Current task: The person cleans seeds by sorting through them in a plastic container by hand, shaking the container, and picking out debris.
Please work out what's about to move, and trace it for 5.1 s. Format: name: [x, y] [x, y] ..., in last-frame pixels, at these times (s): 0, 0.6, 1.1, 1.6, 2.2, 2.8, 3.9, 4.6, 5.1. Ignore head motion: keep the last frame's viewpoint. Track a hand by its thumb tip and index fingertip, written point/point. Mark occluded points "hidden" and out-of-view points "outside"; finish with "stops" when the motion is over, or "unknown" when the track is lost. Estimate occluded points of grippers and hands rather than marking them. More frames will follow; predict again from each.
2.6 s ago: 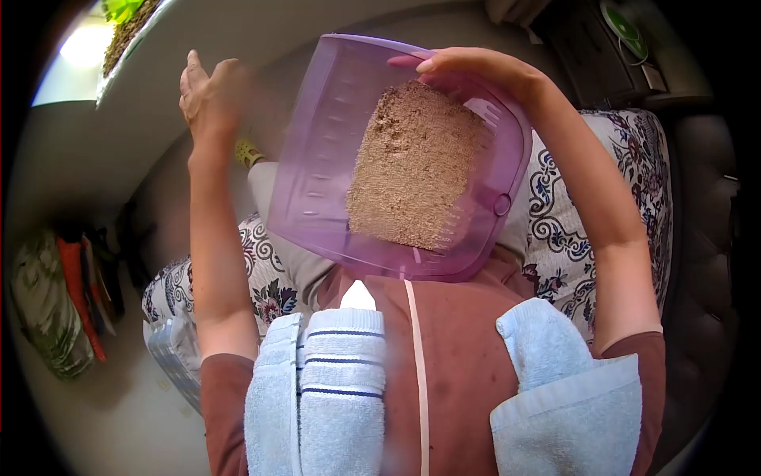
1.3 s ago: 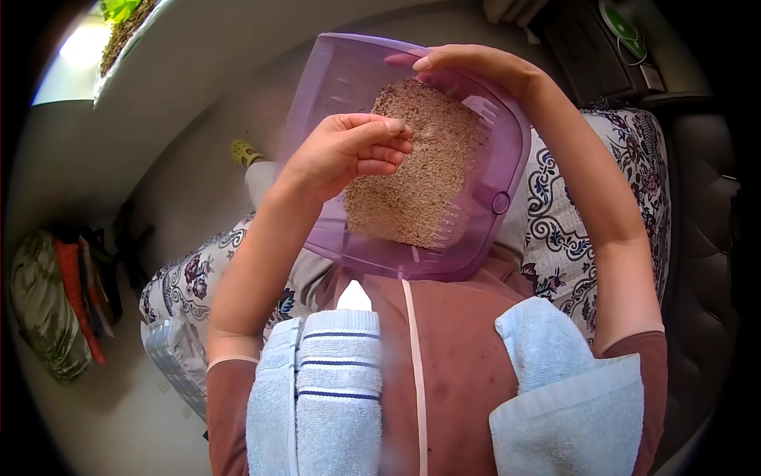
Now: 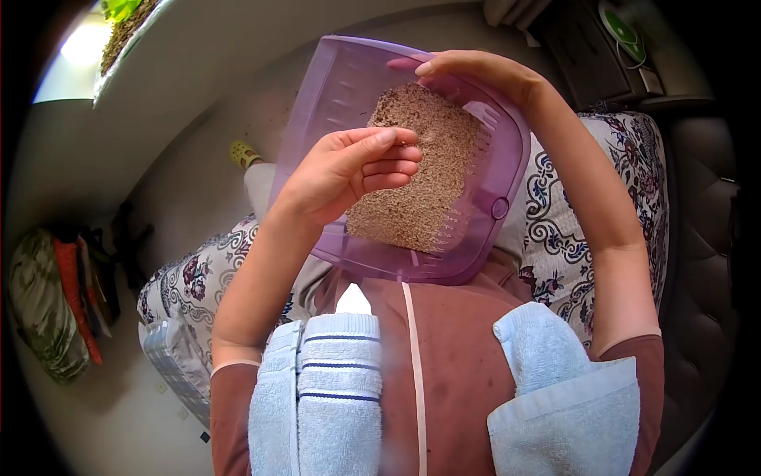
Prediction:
left hand: [385, 129]/[410, 134] [398, 149]/[410, 140] [398, 152]/[412, 143] [396, 142]/[413, 139] [398, 167]/[404, 147] [400, 183]/[397, 167] [342, 90]/[317, 69] [376, 124]/[378, 113] [386, 121]/[388, 122]

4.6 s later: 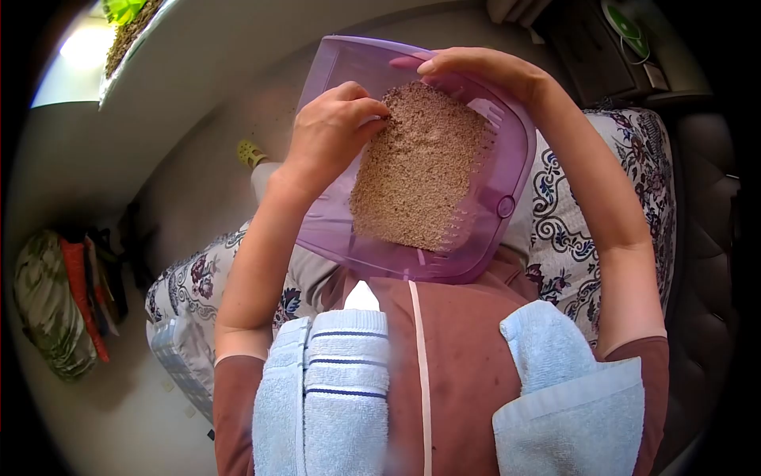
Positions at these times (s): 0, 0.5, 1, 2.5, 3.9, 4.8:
left hand: [381, 121]/[382, 110] [390, 118]/[392, 119] [378, 121]/[403, 127] [354, 111]/[393, 119] [388, 159]/[398, 130] [401, 127]/[400, 115]

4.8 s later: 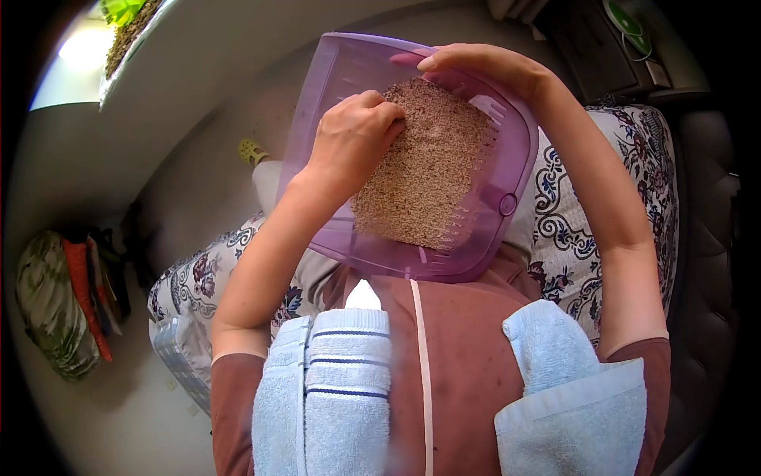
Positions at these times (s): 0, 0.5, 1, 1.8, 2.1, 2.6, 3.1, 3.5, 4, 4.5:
left hand: [400, 124]/[399, 112] [393, 130]/[406, 132] [406, 173]/[410, 164] [243, 76]/[233, 62] [381, 97]/[385, 87] [392, 94]/[395, 84] [370, 122]/[382, 120] [372, 126]/[388, 135] [360, 120]/[408, 120] [376, 155]/[405, 127]

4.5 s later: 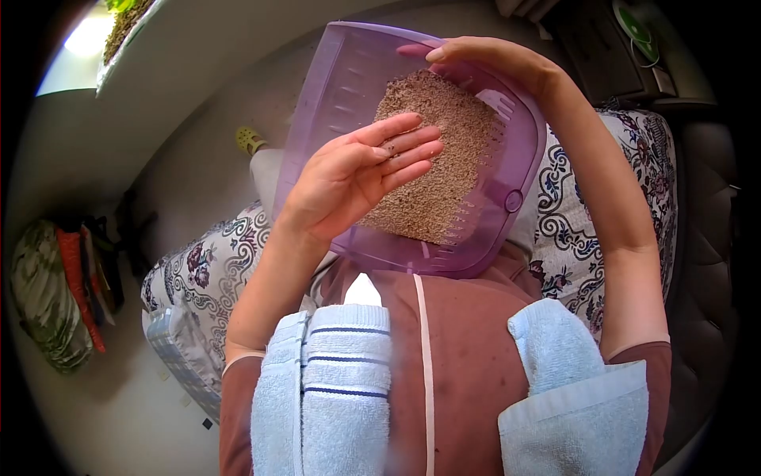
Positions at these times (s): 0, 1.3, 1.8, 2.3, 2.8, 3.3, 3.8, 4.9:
left hand: [386, 146]/[416, 118] [359, 145]/[398, 86] [267, 77]/[302, 51] [239, 80]/[284, 52] [354, 109]/[394, 95] [377, 122]/[404, 111] [342, 102]/[390, 105] [304, 70]/[350, 69]
right hand: [431, 59]/[408, 63] [436, 57]/[407, 58] [437, 57]/[411, 58] [434, 57]/[409, 58] [443, 59]/[417, 62] stops

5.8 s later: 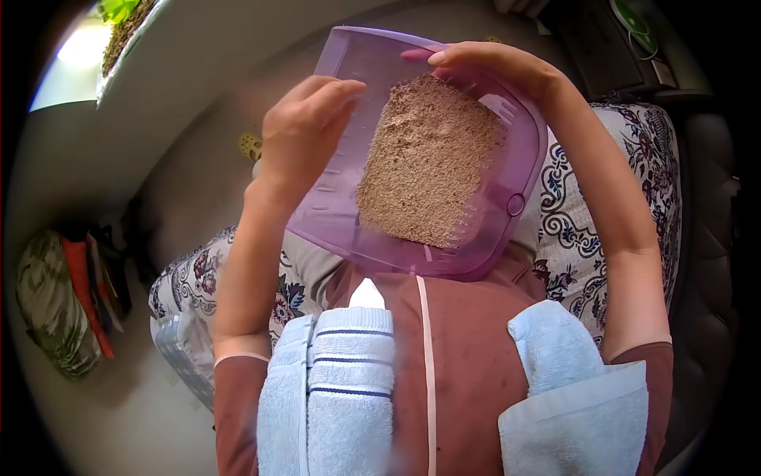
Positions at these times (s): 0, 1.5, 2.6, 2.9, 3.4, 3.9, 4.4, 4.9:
left hand: [349, 98]/[359, 83] [367, 103]/[406, 115] [378, 141]/[412, 117] [381, 157]/[411, 118] [391, 166]/[408, 119] [386, 150]/[404, 118] [395, 157]/[409, 113] [378, 134]/[378, 98]

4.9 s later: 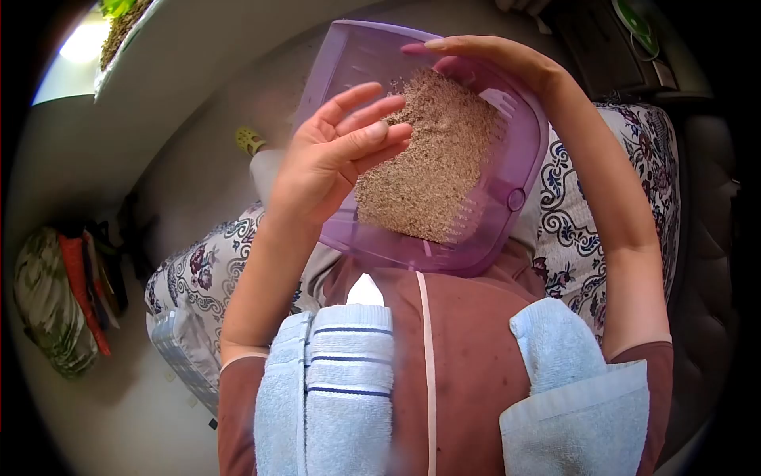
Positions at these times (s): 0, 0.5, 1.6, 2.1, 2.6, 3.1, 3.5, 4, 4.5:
left hand: [379, 127]/[379, 90] [383, 132]/[403, 112] [410, 164]/[410, 102] [291, 86]/[279, 35] [283, 69]/[282, 47] [398, 135]/[399, 126] [381, 151]/[380, 151] [363, 126]/[385, 136] [390, 160]/[393, 148]

